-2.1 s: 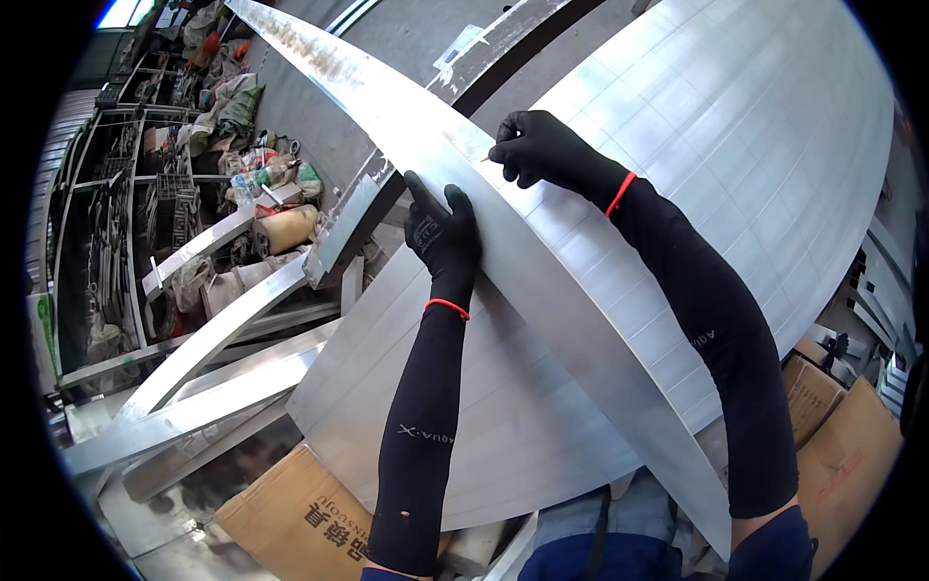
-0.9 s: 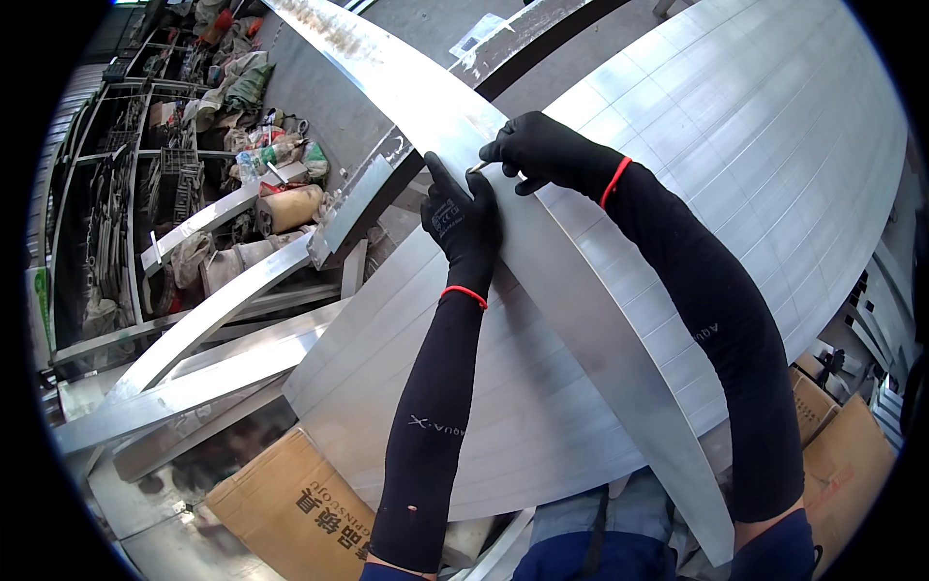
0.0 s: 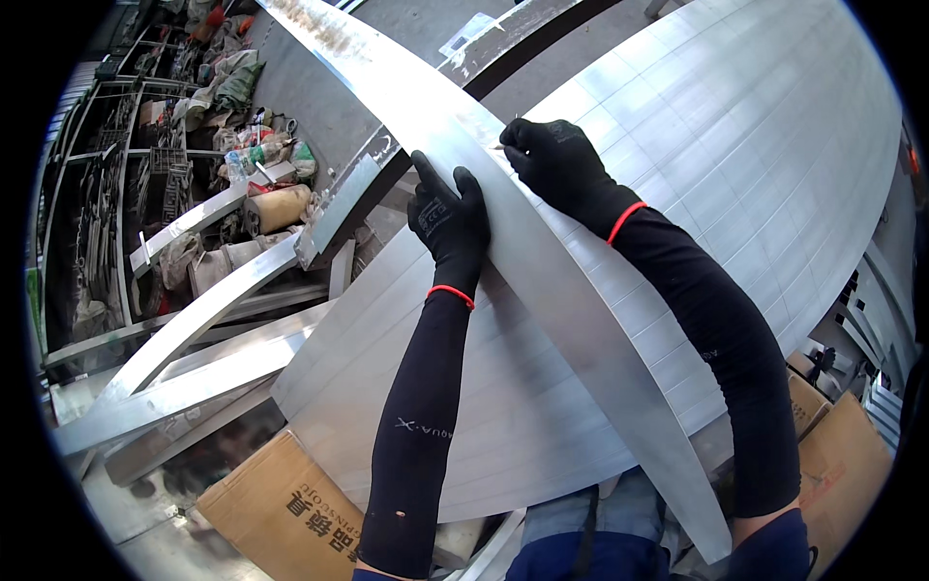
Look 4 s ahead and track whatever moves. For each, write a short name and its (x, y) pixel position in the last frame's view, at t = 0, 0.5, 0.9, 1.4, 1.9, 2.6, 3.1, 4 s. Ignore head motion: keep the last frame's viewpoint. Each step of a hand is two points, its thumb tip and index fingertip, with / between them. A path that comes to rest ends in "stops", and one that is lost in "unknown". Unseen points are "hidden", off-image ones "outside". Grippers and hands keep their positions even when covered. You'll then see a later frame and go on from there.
flat aluminum straightedge bar: (556, 293) (557, 294) (547, 299) (550, 332) (556, 343) (540, 305) (502, 324) (504, 330)
short pencil: (499, 147) (556, 222) (598, 286) (639, 357) (708, 452) hidden hidden hidden
left hand: (460, 175)/(413, 157) (457, 176)/(408, 155) (457, 170)/(410, 154) (446, 165)/(401, 154) (440, 161)/(392, 149) (427, 165)/(384, 149) (408, 208)/(372, 189) (409, 205)/(373, 189)
right hand: (507, 149)/(512, 142) (507, 160)/(502, 150) (568, 241)/(562, 225) (663, 389)/(654, 368) (719, 472)/(721, 462) (654, 488)/(697, 450) (623, 515)/(664, 476) (623, 513)/(665, 476)

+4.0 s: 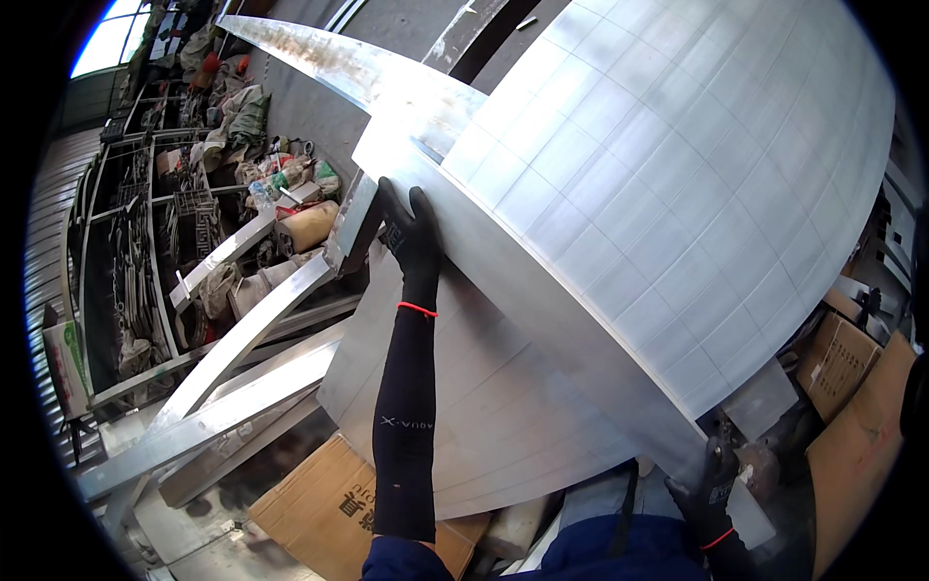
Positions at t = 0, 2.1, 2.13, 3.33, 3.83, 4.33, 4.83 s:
flat aluminum straightedge bar: (525, 298) (570, 343) (571, 343) (535, 303) (540, 297) stops
short pencil: hidden (709, 458) (709, 457) (647, 254) (453, 161) stops
right hand: (675, 486)/(715, 441) (667, 483)/(703, 446) (667, 483)/(703, 447) (661, 297)/(634, 257) (468, 165)/(469, 154) stops

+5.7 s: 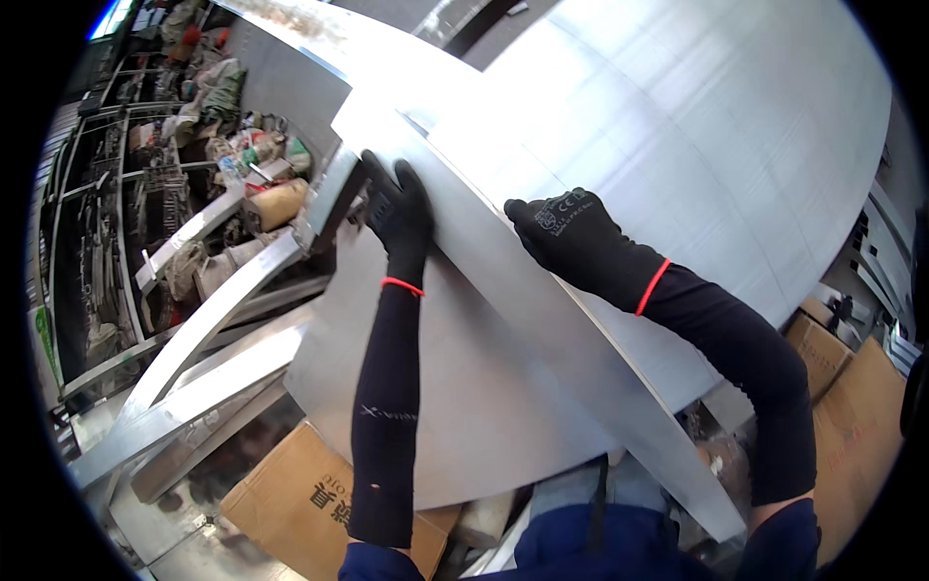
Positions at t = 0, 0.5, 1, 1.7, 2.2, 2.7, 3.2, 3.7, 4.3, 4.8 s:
flat aluminum straightedge bar: (517, 290) (533, 328) (528, 326) (535, 270) (478, 303) (477, 307) (472, 314) (473, 330) (521, 375) (509, 369)
short pencil: hidden hidden (705, 425) (710, 415) (680, 446) (665, 456) (659, 460) (654, 457) (640, 455) (646, 454)
left hand: (399, 165)/(360, 156) (384, 157)/(347, 151) (386, 160)/(354, 148) (417, 154)/(368, 144) (383, 214)/(332, 196) (391, 217)/(344, 194) (381, 223)/(343, 201) (378, 218)/(342, 198) (357, 201)/(325, 183) (361, 214)/(325, 191)
right hand: (528, 228)/(518, 210) (636, 354)/(621, 325) (713, 458)/(706, 434) (650, 452)/(697, 412) (628, 473)/(667, 444) (612, 478)/(657, 449) (617, 481)/(651, 456) (615, 481)/(645, 454) (600, 478)/(631, 450) (599, 481)/(632, 452)

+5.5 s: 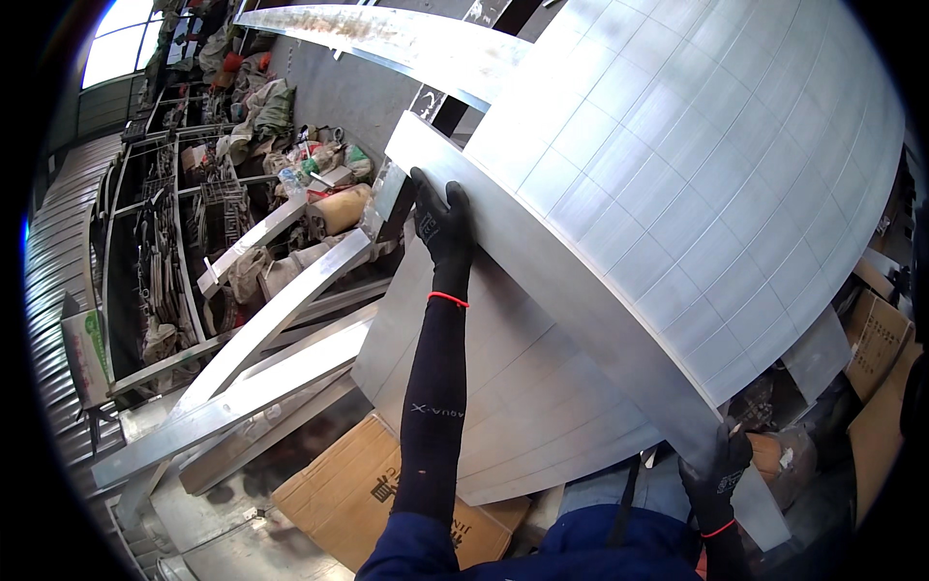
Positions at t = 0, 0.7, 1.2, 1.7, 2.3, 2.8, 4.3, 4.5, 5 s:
flat aluminum straightedge bar: (559, 292) (568, 303) (598, 335) (597, 336) (596, 335) (576, 296) (580, 302) (586, 320) (590, 327)
short pencil: (734, 428) (730, 432) (726, 435) (727, 434) (727, 434) (636, 203) (607, 276) (657, 330) (764, 404)
right hand: (691, 461)/(726, 425) (689, 464)/(724, 429) (682, 462)/(716, 429) (680, 462)/(714, 431) (679, 464)/(716, 429) (653, 237)/(645, 210) (637, 296)/(619, 274) (685, 357)/(670, 332) (759, 437)/(759, 425)

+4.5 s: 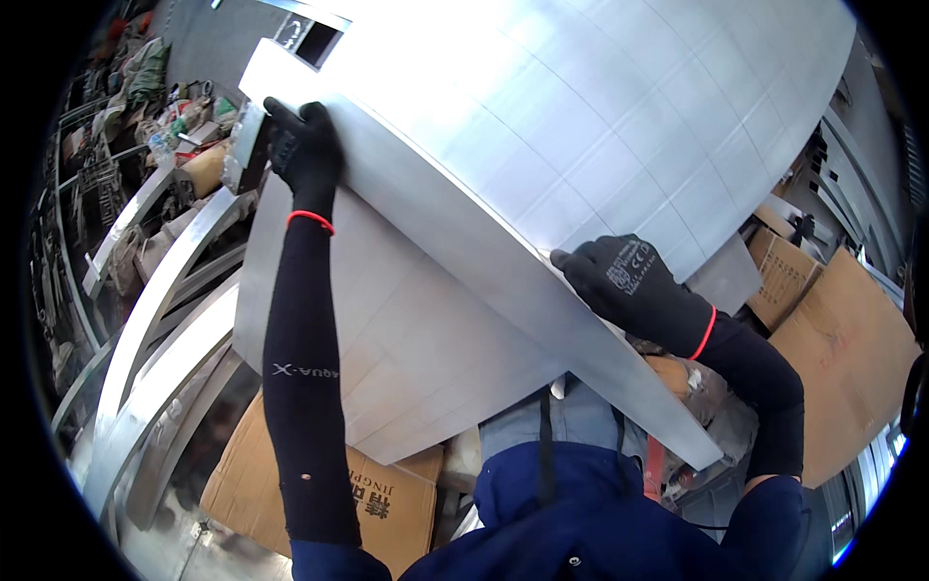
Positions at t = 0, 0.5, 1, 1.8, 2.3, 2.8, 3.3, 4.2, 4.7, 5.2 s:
flat aluminum straightedge bar: (464, 250) (469, 258) (459, 260) (405, 257) (405, 256) (409, 258) (445, 290) (446, 297) (418, 258) (414, 250)
short pencil: (546, 254) (674, 329) (638, 373) (616, 382) (612, 385) (612, 383) (605, 387) (605, 390) (565, 259) (305, 111)
left hand: (308, 110)/(266, 104) (307, 105)/(267, 104) (298, 109)/(266, 100) (292, 152)/(256, 143) (290, 153)/(256, 145) (286, 152)/(255, 146) (278, 144)/(246, 134) (279, 143)/(248, 137) (295, 146)/(258, 138) (295, 153)/(251, 144)
right hand: (581, 282)/(561, 255) (673, 363)/(671, 351) (583, 406)/(623, 366) (571, 408)/(603, 377) (571, 409)/(601, 379) (571, 409)/(602, 377) (562, 414)/(593, 378) (564, 415)/(593, 380) (573, 299)/(548, 267) (321, 111)/(319, 99)

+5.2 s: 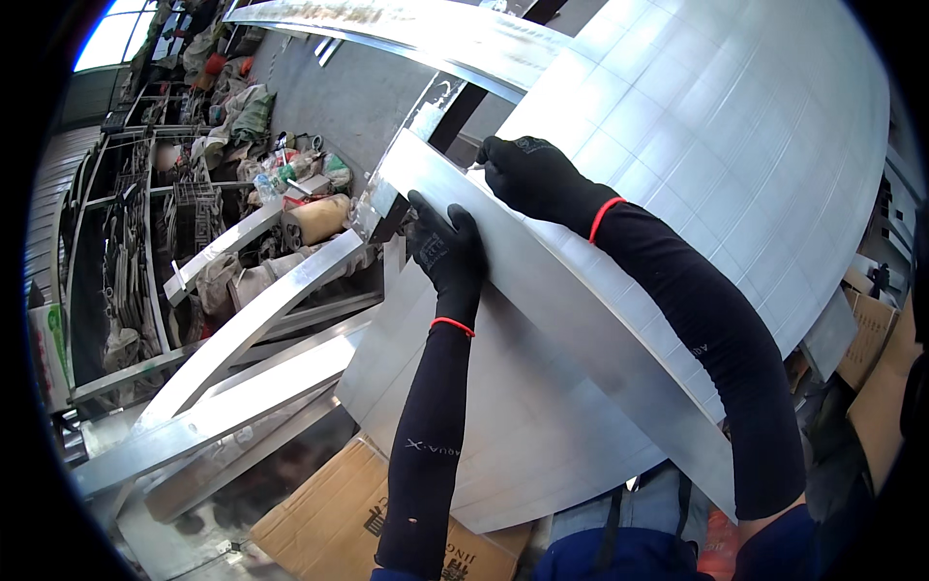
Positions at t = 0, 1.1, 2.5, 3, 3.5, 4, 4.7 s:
flat aluminum straightedge bar: (569, 317) (564, 339) (524, 362) (520, 351) (525, 351) (529, 350) (543, 366)
short pencil: (476, 167) (609, 307) (704, 470) (702, 471) (711, 467) stops
left hand: (454, 209)/(406, 192) (444, 211)/(404, 194) (399, 224)/(364, 214) (415, 229)/(376, 222) (416, 232)/(377, 225) (416, 237)/(378, 227) (418, 231)/(381, 219)
right hand: (493, 169)/(490, 158) (641, 328)/(630, 307) (659, 501)/(696, 469) (657, 503)/(691, 470) (668, 498)/(701, 467) stops

